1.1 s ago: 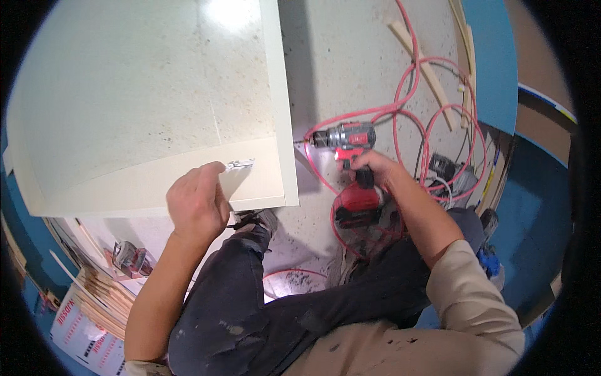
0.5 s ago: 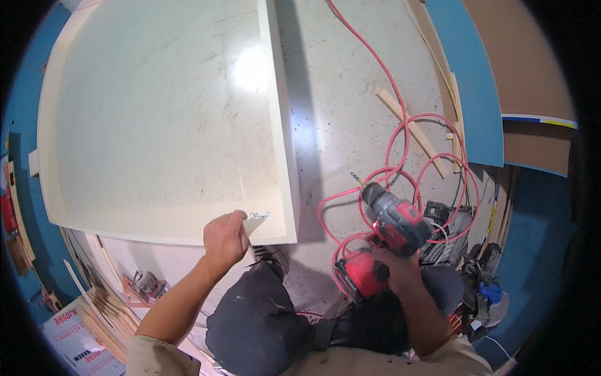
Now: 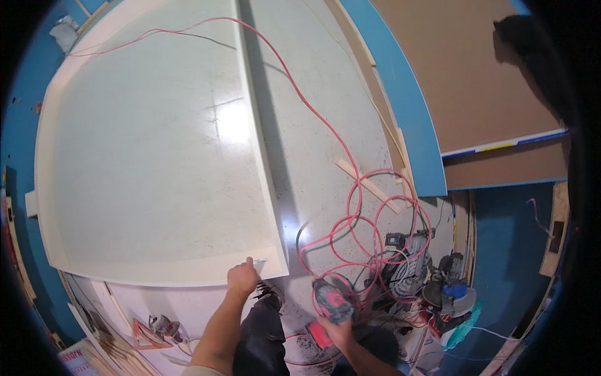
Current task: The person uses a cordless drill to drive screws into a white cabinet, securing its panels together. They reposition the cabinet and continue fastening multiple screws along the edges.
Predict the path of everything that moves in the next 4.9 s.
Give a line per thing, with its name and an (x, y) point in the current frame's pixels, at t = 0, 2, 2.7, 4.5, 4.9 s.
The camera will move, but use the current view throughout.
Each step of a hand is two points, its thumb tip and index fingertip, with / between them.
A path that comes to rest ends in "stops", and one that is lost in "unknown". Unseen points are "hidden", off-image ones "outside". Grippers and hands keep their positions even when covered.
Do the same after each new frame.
red and black cordless drill: (332, 308) (179, 186) (41, 134) hidden (22, 249)
left hand: (253, 271)/(251, 265) (97, 344)/(99, 342) (58, 281)/(60, 282) (25, 269)/(22, 265) (33, 254)/(31, 253)
right hand: (324, 317)/(327, 306) (191, 213)/(192, 206) (40, 144)/(45, 135) unknown

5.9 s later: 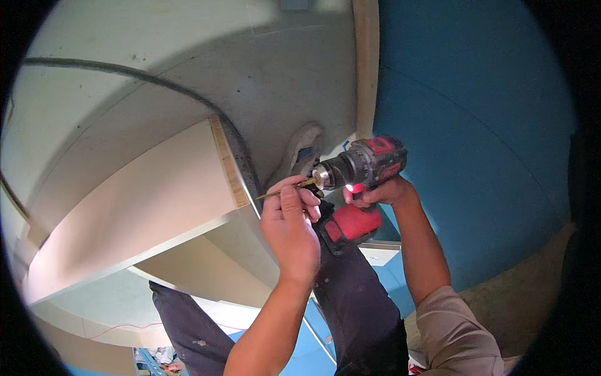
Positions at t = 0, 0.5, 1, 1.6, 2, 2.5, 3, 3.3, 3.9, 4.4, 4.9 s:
red and black cordless drill: (364, 179) (341, 173) (337, 174) (337, 173) (339, 172) (335, 178) (333, 178) (319, 182) (332, 177) stops
long brass screw: (266, 196) (223, 201) (218, 200) (215, 202) (222, 198) (223, 201) (223, 204) (219, 201) stops
left hand: (283, 186)/(299, 179) (263, 187)/(271, 177) (251, 185)/(270, 172) (250, 183)/(268, 169) (205, 259)/(194, 230) (155, 236)/(162, 198) (156, 235)/(165, 199) (157, 236)/(164, 200) (156, 241)/(162, 199) stops
right hand: (364, 204)/(348, 186) (345, 197)/(325, 182) (343, 199)/(326, 184) (342, 198)/(325, 183) (340, 199)/(323, 180) (338, 208)/(320, 187) (335, 208)/(320, 189) (326, 208)/(306, 189) (341, 205)/(318, 191) (340, 205)/(316, 192) (339, 205)/(320, 189)

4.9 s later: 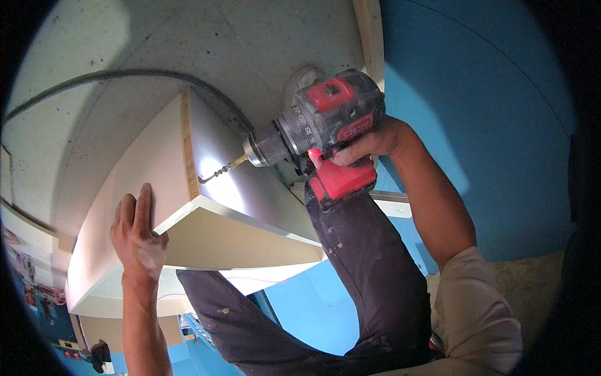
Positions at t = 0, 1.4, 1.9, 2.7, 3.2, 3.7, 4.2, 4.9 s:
red and black cordless drill: (331, 127) (329, 138) (339, 149) (327, 132) (322, 135) (321, 134) (328, 129) (302, 271)
long brass screw: (208, 179) (209, 180) (224, 178) (205, 181) (201, 179) (200, 181) (240, 223) (240, 223)
left hand: (155, 229)/(146, 188) (156, 228)/(147, 186) (155, 217)/(150, 185) (154, 224)/(144, 185) (151, 224)/(141, 182) (153, 225)/(142, 183) (162, 224)/(148, 184) (207, 278)/(194, 265)
right hand: (341, 166)/(316, 147) (342, 175)/(312, 168) (354, 183)/(321, 181) (342, 175)/(311, 161) (336, 181)/(302, 168) (333, 179)/(305, 170) (343, 171)/(315, 156) (298, 297)/(285, 272)

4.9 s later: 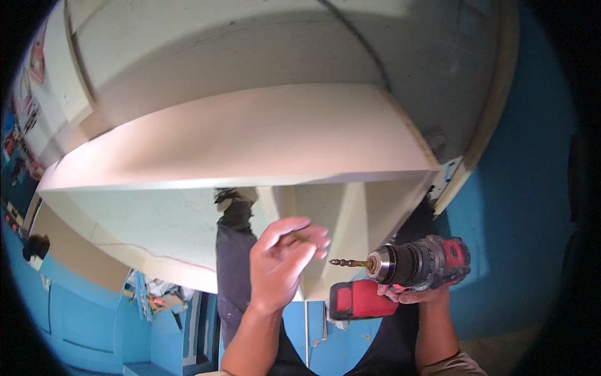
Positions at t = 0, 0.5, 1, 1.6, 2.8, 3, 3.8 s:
red and black cordless drill: (413, 271) (393, 271) (405, 267) (464, 139) (443, 129) stops
long brass screw: (300, 239) (281, 243) (297, 260) (407, 94) (386, 102) stops
left hand: (310, 245)/(305, 222) (285, 241)/(272, 223) (312, 257)/(271, 215) (305, 187)/(332, 140) (317, 186)/(313, 139) (319, 186)/(312, 140) (323, 179)/(319, 139)
right hand: (401, 298)/(384, 273) (385, 286)/(378, 250) (400, 297)/(392, 257) (466, 150)/(447, 133) (445, 144)/(428, 128) (446, 144)/(427, 129) (444, 146)/(427, 134)

